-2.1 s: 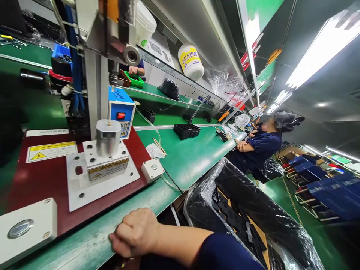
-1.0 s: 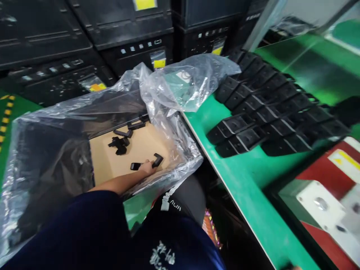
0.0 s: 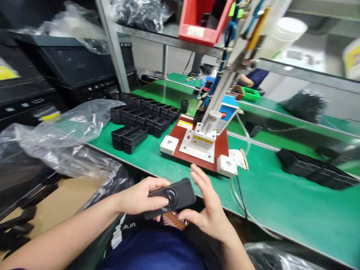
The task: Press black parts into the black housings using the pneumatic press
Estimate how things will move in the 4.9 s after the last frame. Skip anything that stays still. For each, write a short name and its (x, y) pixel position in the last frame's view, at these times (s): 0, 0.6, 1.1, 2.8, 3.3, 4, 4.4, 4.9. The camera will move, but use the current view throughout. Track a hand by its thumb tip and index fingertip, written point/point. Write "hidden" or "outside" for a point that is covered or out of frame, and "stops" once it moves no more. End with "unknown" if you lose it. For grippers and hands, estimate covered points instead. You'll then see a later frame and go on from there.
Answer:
black ribbed plastic housing: (170, 198) (223, 117) (216, 116) (216, 115) (216, 115) (216, 115) (224, 120) (220, 118)
left hand: (168, 202)/(172, 199) (216, 114)/(211, 103) (206, 107)/(209, 104) (95, 132)/(89, 129) (66, 127)/(62, 127) (214, 116)/(219, 117) (225, 122)/(227, 111) (211, 135)/(223, 119)
right hand: (179, 216)/(188, 178) (227, 124)/(239, 112) (223, 120)/(226, 114) unknown

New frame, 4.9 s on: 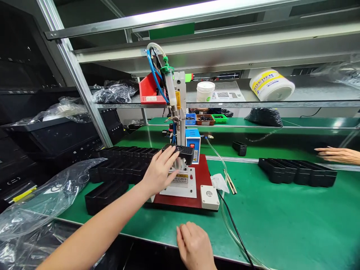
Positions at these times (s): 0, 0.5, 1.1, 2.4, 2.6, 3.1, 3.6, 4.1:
left hand: (175, 170)/(179, 154) (148, 200)/(149, 189) stops
right hand: (181, 229)/(181, 238) (207, 205)/(210, 193) (206, 200)/(208, 195) (191, 211)/(191, 216) stops

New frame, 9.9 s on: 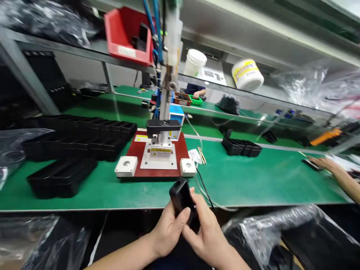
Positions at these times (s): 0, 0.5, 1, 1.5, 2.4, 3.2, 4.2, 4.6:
black plastic bracket with center hole: (182, 200) (163, 205) (162, 115) (161, 118) (164, 118) (165, 116) (162, 118) (164, 113)
left hand: (188, 206)/(192, 195) (161, 198)/(169, 192) (154, 117)/(152, 109) (151, 115)/(156, 113) (150, 114)/(152, 111) (148, 109)/(153, 111) (150, 114)/(154, 112) (150, 110)/(155, 108)
right hand: (187, 222)/(191, 194) (170, 226)/(163, 186) (162, 121)/(163, 110) (171, 111)/(164, 112) (180, 109)/(172, 113) (181, 109)/(178, 119) (177, 112)/(169, 112) (180, 108)/(171, 109)

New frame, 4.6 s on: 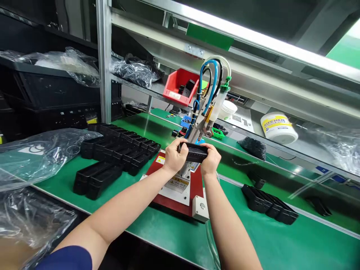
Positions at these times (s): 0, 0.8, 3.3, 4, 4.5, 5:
black ribbed plastic housing: (194, 156) (185, 248) hidden hidden hidden hidden
black plastic bracket with center hole: (194, 150) (189, 240) hidden hidden hidden hidden
black ribbed plastic housing: hidden hidden hidden hidden (69, 220) (165, 245)
left hand: (184, 145)/(188, 144) (189, 264)/(193, 236) unknown
right hand: (209, 150)/(200, 147) (190, 231)/(185, 230) unknown

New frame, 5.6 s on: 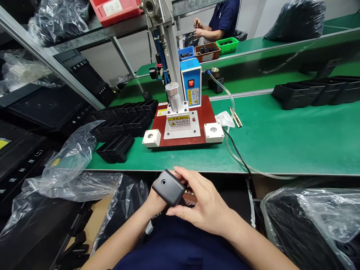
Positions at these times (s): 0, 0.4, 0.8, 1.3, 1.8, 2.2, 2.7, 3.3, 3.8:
black ribbed plastic housing: (169, 187) (174, 186) (180, 190) (183, 186) (180, 169) (165, 91) (173, 81) (172, 82) (171, 84)
left hand: (181, 187)/(182, 178) (173, 184)/(185, 202) (177, 188)/(188, 215) (178, 178)/(195, 204) (181, 182)/(178, 170) (168, 105)/(160, 85) (161, 72)/(169, 83) (155, 79)/(165, 80) (154, 93)/(153, 80)
right hand: (168, 216)/(174, 170) (182, 182)/(184, 164) (195, 168)/(187, 159) (197, 165)/(189, 160) (187, 161)/(192, 155) (173, 92)/(172, 84) (181, 72)/(180, 77) (183, 78)/(180, 78) (186, 83)/(188, 74)

